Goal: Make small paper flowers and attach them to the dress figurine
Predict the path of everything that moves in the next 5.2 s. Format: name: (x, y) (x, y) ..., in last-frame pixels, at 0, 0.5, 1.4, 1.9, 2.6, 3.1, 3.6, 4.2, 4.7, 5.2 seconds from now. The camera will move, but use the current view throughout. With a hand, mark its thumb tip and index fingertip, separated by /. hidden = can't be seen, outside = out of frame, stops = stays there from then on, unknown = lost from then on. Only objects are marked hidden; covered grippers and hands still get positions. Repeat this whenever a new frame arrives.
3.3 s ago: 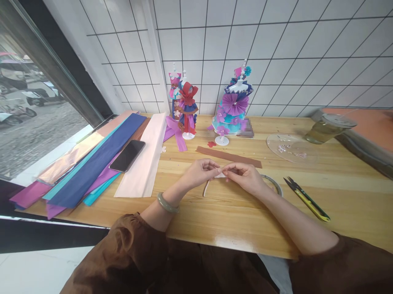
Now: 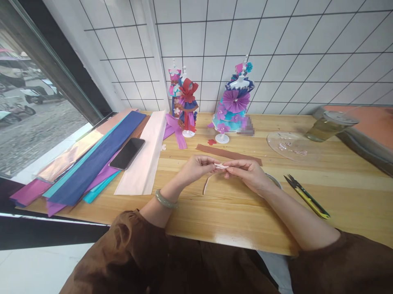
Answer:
left hand: (218, 167)/(221, 164) (216, 164)/(220, 164) (220, 170)/(223, 160) (221, 169)/(223, 158) (220, 169)/(221, 158) (221, 170)/(222, 157) (220, 169)/(222, 158) (217, 166)/(219, 156) (222, 168)/(223, 157) (222, 168)/(220, 171)
right hand: (229, 170)/(223, 166) (226, 169)/(224, 167) (227, 169)/(224, 155) (227, 169)/(224, 156) (227, 169)/(225, 155) (226, 170)/(222, 159) (225, 172)/(220, 159) (227, 171)/(222, 159) stops

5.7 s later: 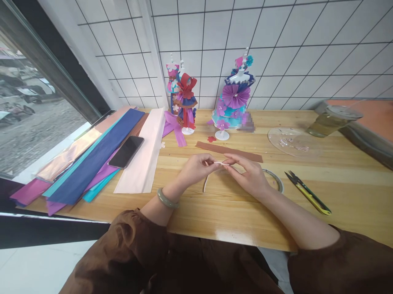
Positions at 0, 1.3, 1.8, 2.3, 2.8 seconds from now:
small pale pink paper strip: (222, 163) (222, 165) (220, 165) (219, 161) (215, 154)
roll of thin double-sided tape: (274, 180) (274, 180) (274, 180) (274, 180) (261, 188)
left hand: (221, 165)/(219, 166) (221, 165)/(223, 168) (221, 167)/(223, 165) (216, 162)/(218, 164) (213, 158)/(215, 159)
right hand: (228, 167)/(224, 155) (226, 167)/(223, 156) (227, 168)/(222, 157) (242, 153)/(238, 147) (231, 171)/(231, 172)

